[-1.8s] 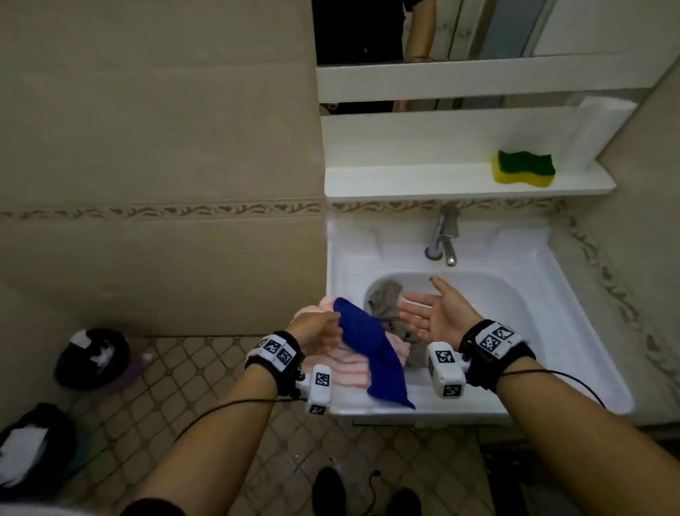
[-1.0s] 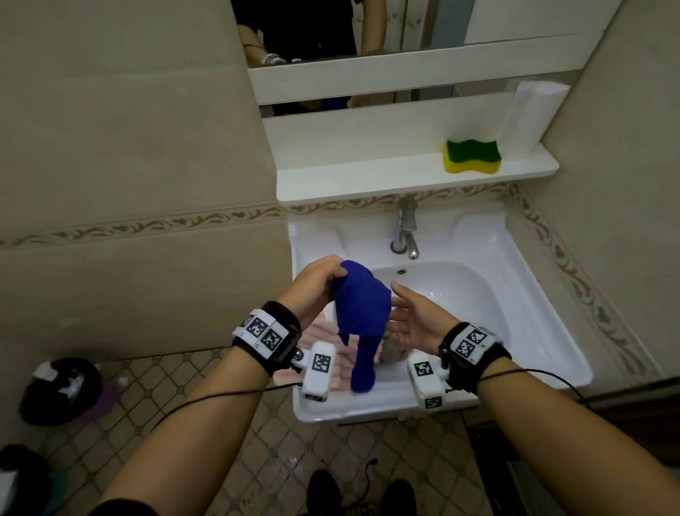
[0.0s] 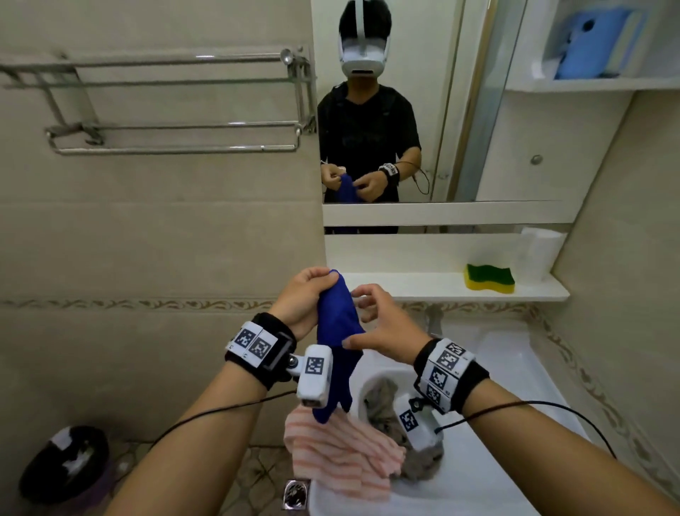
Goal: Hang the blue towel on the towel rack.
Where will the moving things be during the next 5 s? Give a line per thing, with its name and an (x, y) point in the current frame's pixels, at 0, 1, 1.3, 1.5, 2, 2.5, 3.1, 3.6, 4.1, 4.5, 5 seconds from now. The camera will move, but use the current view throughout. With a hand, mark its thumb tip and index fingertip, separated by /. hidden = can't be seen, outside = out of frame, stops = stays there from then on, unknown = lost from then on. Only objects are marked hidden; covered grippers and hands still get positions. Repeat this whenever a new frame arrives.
blue towel: (339, 335) (361, 335) (371, 345) (378, 349) (350, 338) (346, 344) (346, 342) (349, 340) (335, 341) (359, 349) (369, 334)
left hand: (336, 275)/(332, 275) (328, 257)/(334, 264) (345, 265)/(353, 267) (334, 299)/(343, 269) (332, 256)/(338, 258) (330, 252)/(337, 252) (335, 232)/(337, 234) (327, 225)/(329, 224) (307, 245)/(311, 227) (323, 266)/(323, 261) (323, 232)/(318, 228)
right hand: (343, 341)/(350, 300) (353, 297)/(345, 267) (351, 271)/(350, 266) (373, 259)/(371, 271) (338, 310)/(343, 274) (373, 265)/(368, 265) (330, 328)/(356, 265) (347, 281)/(351, 260) (374, 261)/(362, 258) (370, 245)/(370, 247) (403, 214)/(398, 217)

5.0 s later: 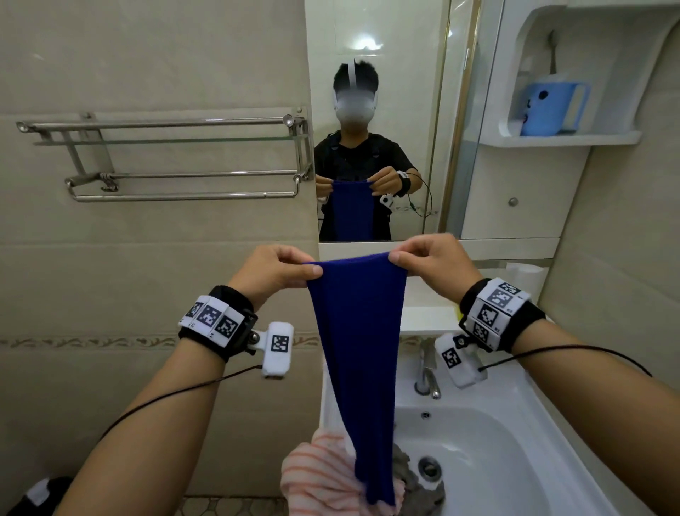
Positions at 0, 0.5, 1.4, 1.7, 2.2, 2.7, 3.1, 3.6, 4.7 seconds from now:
blue towel: (363, 367) (367, 310) (342, 318) (335, 332) (304, 326) (220, 279) (222, 269) (232, 262) (231, 270)
left hand: (320, 271)/(315, 269) (319, 181)/(310, 167) (304, 184)/(297, 171) (312, 202)/(313, 191) (251, 203)/(253, 199) (193, 177)/(190, 169) (192, 188)/(188, 180) (206, 174)/(207, 169) (227, 247)/(249, 251)
right hand: (392, 254)/(388, 258) (387, 196)/(384, 199) (379, 210)/(369, 204) (362, 235)/(355, 225) (328, 213)/(324, 205) (262, 176)/(262, 172) (261, 189)/(245, 192) (238, 195)/(254, 203) (238, 190)/(244, 172)

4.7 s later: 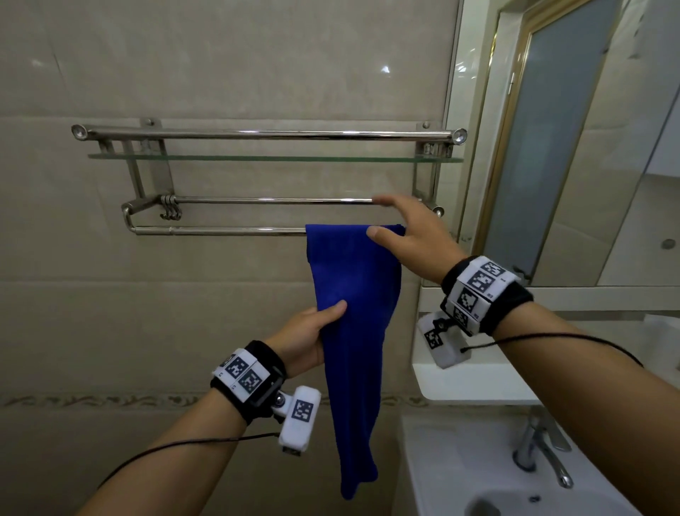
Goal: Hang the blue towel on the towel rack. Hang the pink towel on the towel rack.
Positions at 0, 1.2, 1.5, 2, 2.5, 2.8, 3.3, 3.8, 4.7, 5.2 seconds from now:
blue towel: (356, 335) (369, 303) (374, 291) (371, 319) (367, 296) (378, 301) (386, 296) stops
left hand: (349, 303)/(363, 304) (336, 184)/(337, 197) (305, 186)/(296, 200) (337, 241)/(346, 244) (336, 229)/(330, 211) (343, 232)/(329, 222) (345, 255)/(341, 269) (374, 353)/(395, 371) outside (494, 497)/(485, 487)
right hand: (371, 226)/(371, 201) (397, 209)/(382, 187) (389, 223)/(372, 207) (403, 229)/(389, 219) (423, 238)/(450, 231) (431, 232)/(456, 231) (455, 267)/(447, 273) (516, 353)/(487, 375) outside outside

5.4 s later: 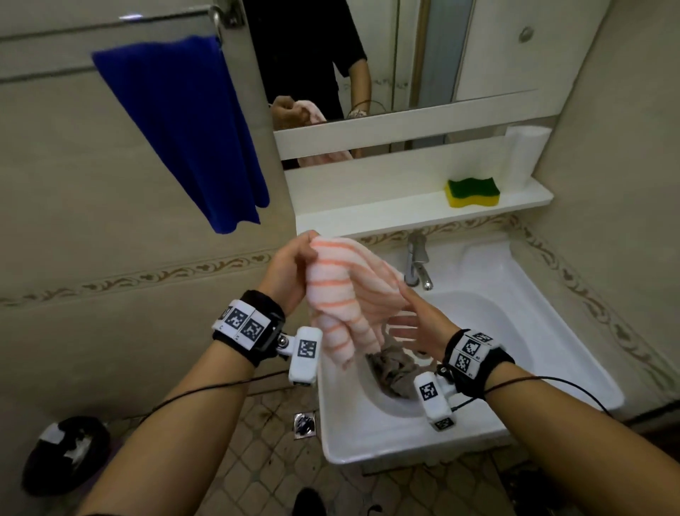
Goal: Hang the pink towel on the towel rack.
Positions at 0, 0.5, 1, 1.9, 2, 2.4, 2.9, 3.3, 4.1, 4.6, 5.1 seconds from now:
pink striped towel: (351, 296) (324, 297) (262, 290) (195, 272) (196, 277) (184, 287) (52, 321) outside outside outside outside
left hand: (318, 258)/(316, 252) (304, 276)/(305, 276) (252, 184)/(286, 197) (108, 152)/(136, 155) (90, 151)/(117, 151) (108, 170)/(120, 172) (147, 185)/(156, 179) (114, 198)/(119, 181) outside/(1, 113) (7, 120)/(23, 120) outside/(7, 127)
right hand: (396, 280)/(382, 308) (354, 240)/(345, 226) (297, 214)/(276, 202) (337, 203)/(346, 208) (341, 185)/(339, 191) (280, 135)/(270, 150) (158, 162)/(144, 182) (129, 178)/(121, 191) (110, 95)/(106, 126) (89, 89)/(98, 119) (55, 74)/(61, 103)

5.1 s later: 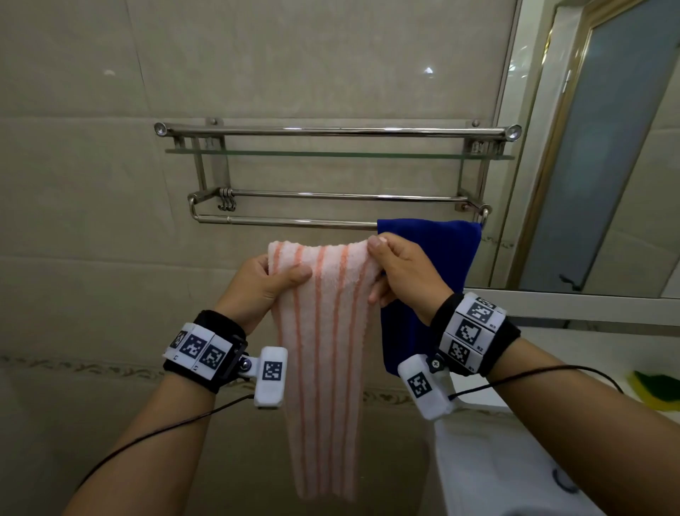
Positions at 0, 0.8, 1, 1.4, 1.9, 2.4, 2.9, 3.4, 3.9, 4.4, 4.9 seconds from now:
pink striped towel: (324, 362) (317, 338) (325, 317) (326, 303) (328, 307) (322, 319) (333, 294) (319, 290) (318, 296) (326, 290) (326, 290)
left hand: (309, 269)/(308, 261) (295, 237)/(292, 247) (293, 196)/(296, 202) (279, 209)/(284, 226) (304, 258)/(317, 273) (295, 189)/(322, 207) (284, 200)/(308, 235) (291, 213)/(276, 212) (294, 217)/(284, 192) (287, 208)/(292, 211) (374, 289)/(403, 308)
right hand: (372, 235)/(360, 253) (343, 248)/(343, 243) (348, 212)/(347, 195) (350, 197)/(366, 175) (357, 196)/(362, 178) (333, 264)/(327, 282) (358, 194)/(338, 196) (356, 249)/(373, 239) (366, 243)/(367, 227) (394, 240)/(391, 255) (489, 299)/(449, 331)

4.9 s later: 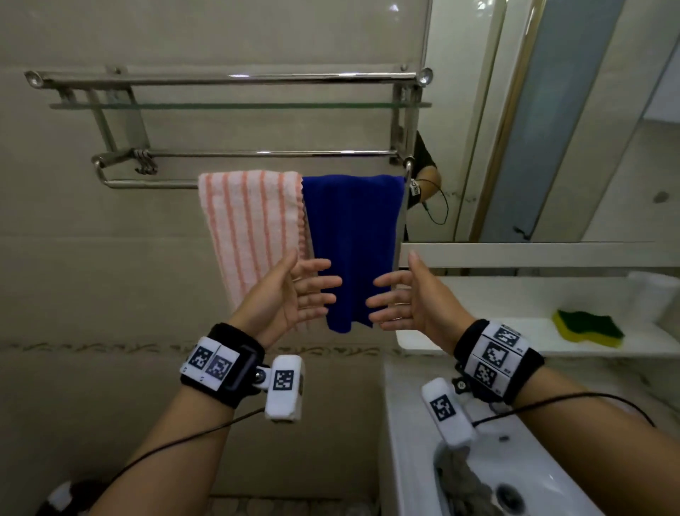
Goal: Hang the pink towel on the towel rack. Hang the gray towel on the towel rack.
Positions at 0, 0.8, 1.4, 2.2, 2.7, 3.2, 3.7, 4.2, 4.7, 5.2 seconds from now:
gray towel: (464, 486) (464, 486) (489, 515) (509, 506) (524, 475) (522, 451) (483, 410) (457, 384) (445, 401) (441, 403)
left hand: (296, 249)/(330, 266) (453, 438)/(455, 443) (488, 475)/(474, 467) (516, 467)/(530, 467) (529, 440)/(519, 408) (501, 379)/(499, 381) (459, 309)/(458, 308) (415, 345)/(420, 345) (409, 324)/(407, 315) (364, 341)/(372, 350)
right hand: (410, 252)/(376, 286) (558, 436)/(539, 467) (601, 499)/(574, 511) (521, 514)/(517, 477) (529, 444)/(518, 435) (531, 377)/(517, 384) (515, 309)/(493, 302) (499, 276)/(479, 269) (499, 287)/(478, 291) (510, 294)/(492, 293)

